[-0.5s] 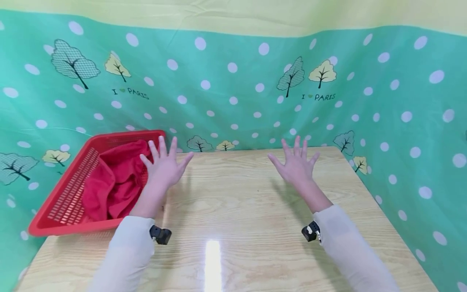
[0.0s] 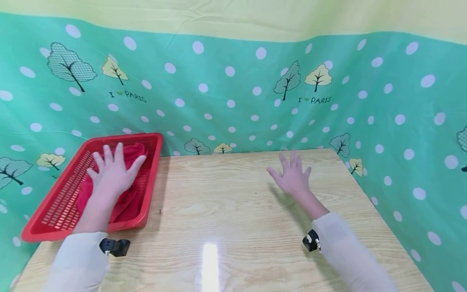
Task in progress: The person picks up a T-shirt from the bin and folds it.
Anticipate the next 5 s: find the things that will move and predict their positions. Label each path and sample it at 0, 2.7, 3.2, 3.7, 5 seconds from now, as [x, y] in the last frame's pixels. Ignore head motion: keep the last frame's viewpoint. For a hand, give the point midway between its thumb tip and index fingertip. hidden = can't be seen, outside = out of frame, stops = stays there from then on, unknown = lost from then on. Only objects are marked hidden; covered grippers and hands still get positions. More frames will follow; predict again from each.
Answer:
red T-shirt: [127, 193] [119, 175] hidden hidden [240, 162]
left hand: [125, 150] [87, 169] unknown

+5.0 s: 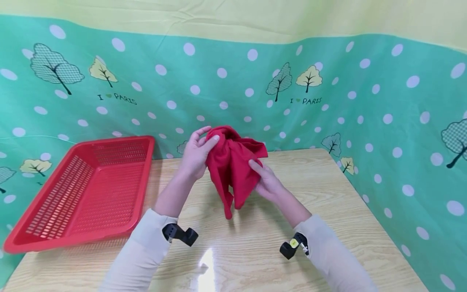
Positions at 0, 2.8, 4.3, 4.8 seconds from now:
red T-shirt: [233, 164] [231, 207] [239, 223] [235, 218]
left hand: [211, 131] [178, 236] unknown

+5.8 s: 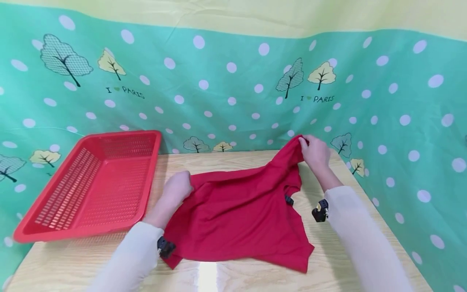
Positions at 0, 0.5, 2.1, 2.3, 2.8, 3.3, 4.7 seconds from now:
red T-shirt: [241, 215] [241, 212] [236, 204] [237, 204] [249, 207] [251, 206] [248, 198]
left hand: [182, 186] [182, 185] [182, 189] [183, 191] [180, 192] [201, 249] [167, 269]
right hand: [301, 137] [301, 136] [293, 205] [292, 212] [328, 223] [300, 186] [324, 204]

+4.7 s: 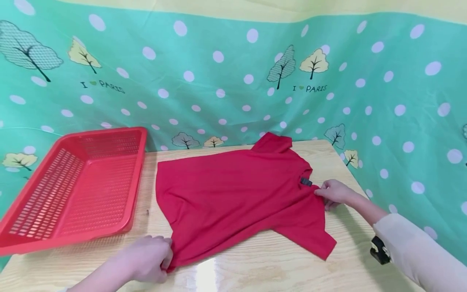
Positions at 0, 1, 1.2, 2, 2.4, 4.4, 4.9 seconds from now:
red T-shirt: [241, 196] [245, 207] [244, 211] [247, 207] [246, 209] [240, 203] [240, 194]
right hand: [318, 198] [321, 222] [321, 228] [325, 226] [339, 242] unknown

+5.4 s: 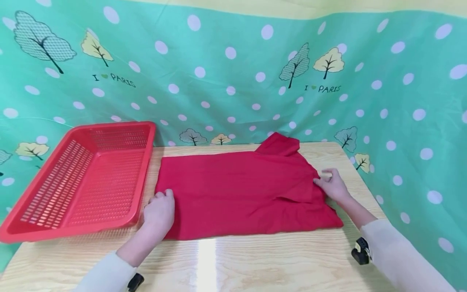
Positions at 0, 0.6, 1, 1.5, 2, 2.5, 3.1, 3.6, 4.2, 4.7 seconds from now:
red T-shirt: [244, 193] [248, 193] [244, 194] [244, 194] [242, 193] [241, 195] [244, 193] [247, 195] [247, 206] [248, 206]
left hand: [162, 201] [211, 220] [199, 217] [192, 185] [170, 159] [166, 165] [164, 158] [169, 177] [155, 209] [165, 209]

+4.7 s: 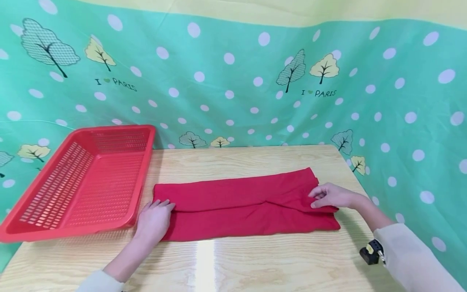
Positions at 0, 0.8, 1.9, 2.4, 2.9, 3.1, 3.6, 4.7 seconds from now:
red T-shirt: [247, 207] [248, 206] [244, 196] [243, 199] [243, 200] [244, 200] [250, 201] [227, 202]
left hand: [165, 210] [181, 212] [246, 209] [302, 234] [297, 228] [298, 227] [308, 224] [249, 230]

